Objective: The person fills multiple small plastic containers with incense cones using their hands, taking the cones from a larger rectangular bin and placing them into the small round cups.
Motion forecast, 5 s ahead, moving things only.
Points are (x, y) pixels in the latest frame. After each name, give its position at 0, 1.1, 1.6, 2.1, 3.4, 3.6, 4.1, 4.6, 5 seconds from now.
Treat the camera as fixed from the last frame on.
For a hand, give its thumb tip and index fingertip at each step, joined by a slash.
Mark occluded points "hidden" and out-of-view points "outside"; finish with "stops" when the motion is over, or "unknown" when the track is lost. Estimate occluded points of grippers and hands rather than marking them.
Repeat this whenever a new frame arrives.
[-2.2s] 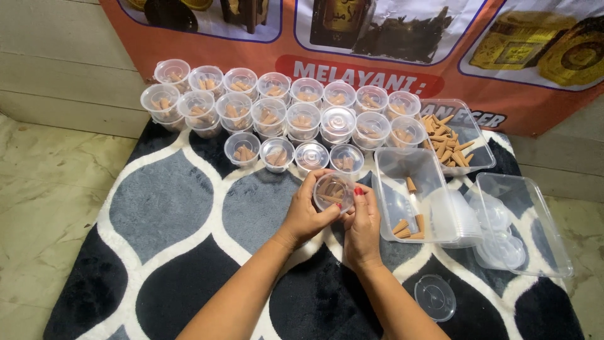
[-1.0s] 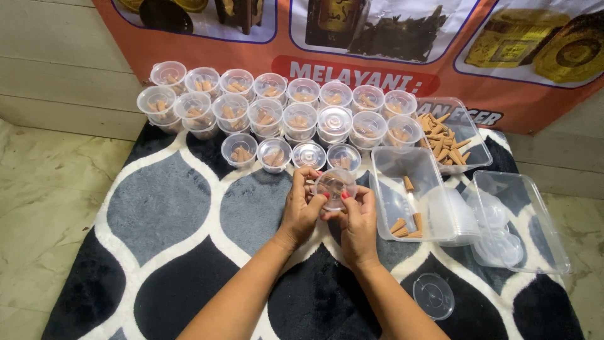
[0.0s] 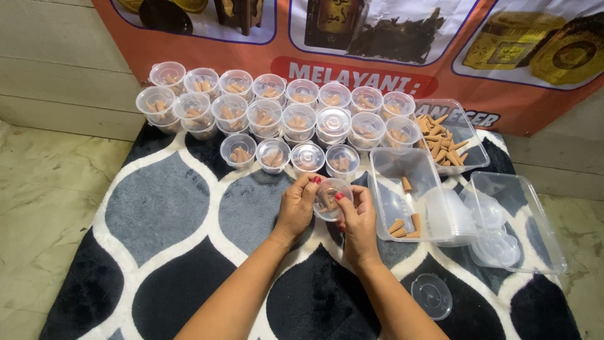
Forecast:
clear lidded cup of incense cones: (332, 198) (331, 195) (333, 192) (261, 165) (233, 148) (233, 142) stops
left hand: (318, 179)/(327, 183) (321, 192)/(326, 179) (323, 191)/(327, 175) (245, 166)/(243, 155) (222, 159)/(219, 162) (220, 153)/(218, 158) (211, 159)/(210, 156) (216, 161)/(220, 157) (219, 167)/(211, 158)
right hand: (337, 193)/(340, 192) (339, 191)/(343, 190) (334, 199)/(345, 187) (336, 195)/(330, 196) (322, 201)/(324, 200) (323, 201)/(325, 200) (344, 236)/(345, 237) (466, 238)/(472, 236) (470, 234)/(466, 249)

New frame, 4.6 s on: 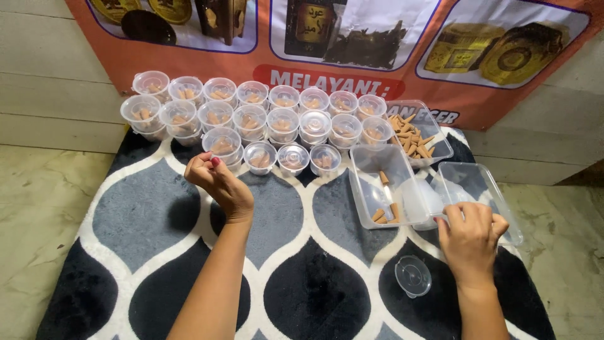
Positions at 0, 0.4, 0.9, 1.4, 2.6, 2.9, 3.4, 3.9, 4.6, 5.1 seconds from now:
small clear plastic cup: hidden (438, 226) (435, 242) (341, 196) (346, 201) (344, 197) (341, 194) (340, 194) (366, 238) (373, 245)
brown incense cone: (378, 214) (378, 214) (378, 214) (378, 214) (343, 204) (341, 206) (338, 203) (339, 202) (359, 241) (355, 234)
brown incense cone: (382, 220) (382, 220) (382, 220) (382, 220) (382, 220) (382, 220) (375, 203) hidden hidden hidden
left hand: (213, 162)/(214, 158) (217, 166)/(208, 159) (333, 229)/(302, 188) (351, 215)/(334, 173) (351, 219)/(342, 175) (347, 216)/(338, 172) (348, 213)/(332, 168) (347, 214)/(332, 167) (366, 258)/(370, 220) (370, 267)/(377, 239)
right hand: (441, 221)/(446, 218) (445, 215)/(442, 229) (457, 234)/(461, 234) (386, 195)/(383, 193) (367, 195)/(357, 192) (388, 202)/(402, 219) (380, 190)/(387, 212) (377, 191)/(372, 212) (365, 207)/(359, 193) (368, 205)/(376, 208)

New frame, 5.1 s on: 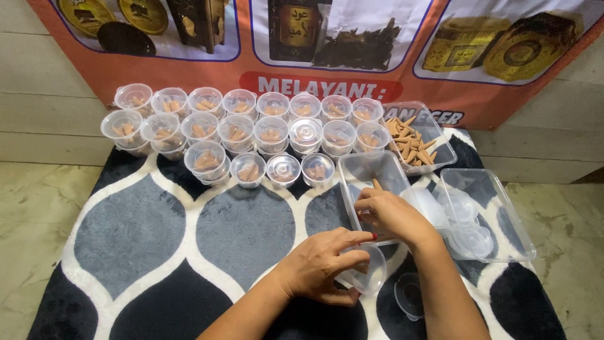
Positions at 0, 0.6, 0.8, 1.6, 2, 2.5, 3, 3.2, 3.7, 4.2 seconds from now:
small clear plastic cup: (361, 267) (341, 238) (329, 218) (332, 222) (330, 221) (330, 222) (329, 220) (329, 219) (326, 215) (325, 213)
brown incense cone: (346, 251) (340, 242) (328, 224) (334, 228) (333, 229) (333, 228) (333, 228) (332, 227) (329, 223) (328, 221)
brown incense cone: hidden (368, 181) (340, 206) (327, 222) (324, 221) (326, 222) (325, 222) (325, 221) (321, 218) (319, 217)
brown incense cone: (377, 184) hidden hidden hidden hidden (335, 208) (323, 214) (323, 212) (319, 209) (317, 208)
left hand: (359, 292)/(365, 262) (341, 261)/(336, 229) (336, 240)/(322, 201) (337, 243)/(331, 201) (336, 242)/(330, 200) (337, 244)/(330, 200) (337, 242)/(327, 200) (337, 242)/(326, 197) (335, 237)/(318, 191) (336, 235)/(315, 189)
right hand: (361, 218)/(369, 221) (374, 186)/(371, 181) (346, 210)/(344, 206) (385, 188)/(380, 194) (384, 191)/(377, 194) (352, 211)/(336, 214) (379, 204)/(375, 208) (386, 220)/(382, 219) (387, 213)/(383, 214) (379, 217)/(376, 220)

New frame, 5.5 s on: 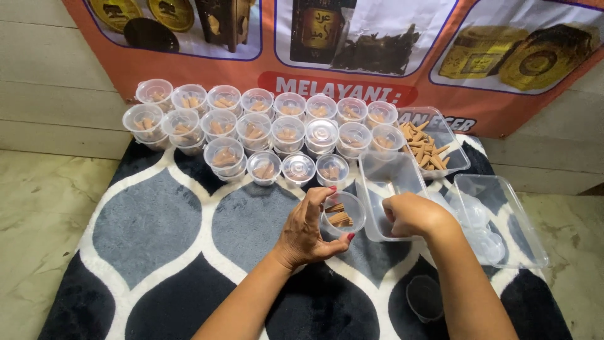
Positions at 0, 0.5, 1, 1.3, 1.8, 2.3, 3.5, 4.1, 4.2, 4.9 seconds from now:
small clear plastic cup: (343, 213) (342, 212) (342, 213) (341, 212) (345, 214) (344, 215) (330, 199) (326, 209) (326, 209) (312, 205)
round clear plastic lid: (426, 297) (426, 297) (426, 297) (426, 297) (426, 297) (426, 297) (330, 198) (325, 208) (324, 209) (310, 204)
brown incense cone: (390, 231) (390, 231) (384, 228) (380, 226) (364, 205) (347, 212) hidden hidden hidden hidden
left hand: (350, 236)/(335, 189) (351, 233)/(334, 187) (350, 233)/(333, 187) (351, 233)/(333, 187) (353, 236)/(338, 190) (350, 236)/(337, 191) (337, 220)/(321, 180) (306, 227)/(330, 185) (305, 218)/(331, 184) (307, 191)/(315, 188)
right hand: (402, 234)/(395, 227) (387, 221)/(381, 224) (385, 228)/(381, 231) (384, 228)/(380, 228) (369, 208)/(361, 204) (374, 209)/(365, 212) (322, 221)/(331, 200) (327, 235)/(327, 215) (326, 235)/(323, 215) (332, 211)/(331, 196)

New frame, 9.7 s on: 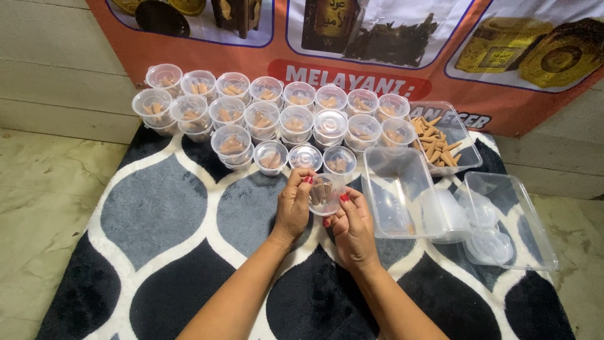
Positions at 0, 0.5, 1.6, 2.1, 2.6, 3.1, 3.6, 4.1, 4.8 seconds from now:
small clear plastic cup: (324, 195) (324, 191) (329, 190) (331, 189) (335, 189) (335, 190) (332, 190) stops
round clear plastic lid: (324, 193) (324, 190) (329, 188) (331, 188) (335, 188) (335, 188) (332, 189) stops
left hand: (308, 180)/(315, 179) (309, 175)/(314, 172) (315, 187)/(315, 173) (316, 196)/(313, 177) (325, 201)/(325, 175) (320, 196)/(318, 178) (321, 193)/(321, 176) (315, 184)/(315, 175) (315, 183)/(325, 165)
right hand: (344, 196)/(339, 192) (341, 196)/(337, 188) (344, 194)/(342, 191) (344, 195)/(344, 191) (342, 194)/(346, 190) (332, 201)/(347, 189) (346, 193)/(344, 190) stops

